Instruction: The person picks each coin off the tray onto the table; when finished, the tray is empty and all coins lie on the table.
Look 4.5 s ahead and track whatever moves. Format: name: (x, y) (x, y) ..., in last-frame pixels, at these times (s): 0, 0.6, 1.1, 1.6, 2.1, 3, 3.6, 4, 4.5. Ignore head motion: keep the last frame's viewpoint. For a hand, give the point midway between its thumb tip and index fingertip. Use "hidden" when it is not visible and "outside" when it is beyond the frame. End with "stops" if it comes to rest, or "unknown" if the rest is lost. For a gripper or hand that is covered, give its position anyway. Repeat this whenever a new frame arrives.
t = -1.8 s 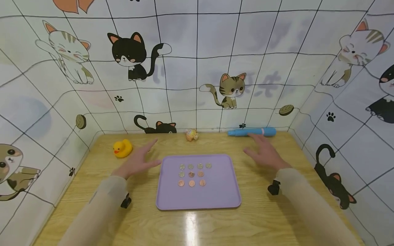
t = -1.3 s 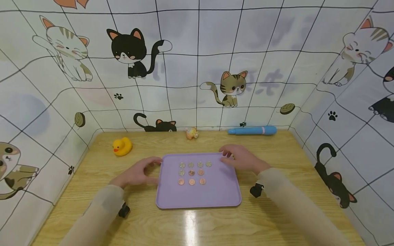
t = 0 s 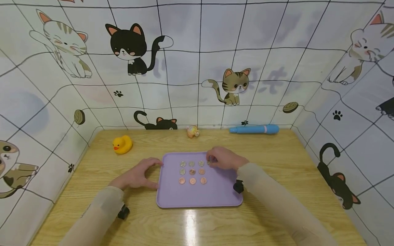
silver coin: (209, 163) (210, 163) (209, 163) (209, 163) (210, 161) (224, 161) (235, 160) (242, 159) (240, 160)
right hand: (211, 164) (212, 165) (213, 165) (212, 164) (212, 164) (218, 164) (237, 158) (244, 158) (242, 159)

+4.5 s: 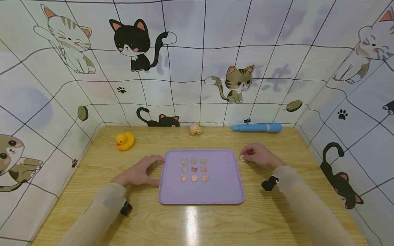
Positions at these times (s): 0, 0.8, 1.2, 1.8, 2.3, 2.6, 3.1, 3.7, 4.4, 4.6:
right hand: (244, 157) (244, 156) (244, 155) (231, 153) (221, 156) (218, 157) (213, 158) (205, 162) stops

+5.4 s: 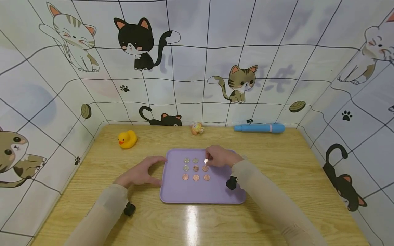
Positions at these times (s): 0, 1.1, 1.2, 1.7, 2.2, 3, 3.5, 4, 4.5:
silver coin: (206, 161) (206, 161) (206, 161) (207, 160) (214, 160) (251, 154) (253, 157) stops
right hand: (209, 162) (209, 162) (209, 162) (210, 160) (216, 159) (253, 153) (255, 156) stops

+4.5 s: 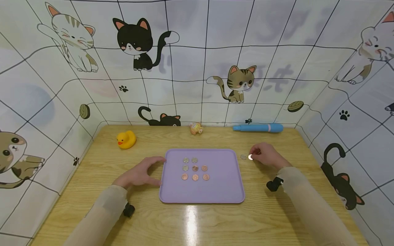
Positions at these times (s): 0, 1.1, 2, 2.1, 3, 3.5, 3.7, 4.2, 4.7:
right hand: (253, 156) (233, 152) (202, 159) (200, 159) (198, 161) stops

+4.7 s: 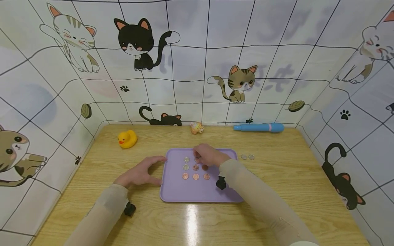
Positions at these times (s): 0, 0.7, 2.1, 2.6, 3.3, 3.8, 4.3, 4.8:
silver coin: (196, 160) (196, 160) (197, 159) (199, 159) (221, 158) (243, 157) (258, 155) (261, 158)
right hand: (198, 160) (199, 160) (198, 160) (200, 159) (223, 157) (245, 155) (260, 152) (263, 156)

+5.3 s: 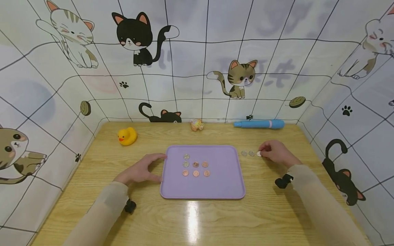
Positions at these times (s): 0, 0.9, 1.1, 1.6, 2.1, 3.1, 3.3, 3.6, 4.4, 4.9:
right hand: (262, 152) (262, 152) (262, 149) (252, 143) (222, 148) (187, 155) (187, 157) (188, 158) stops

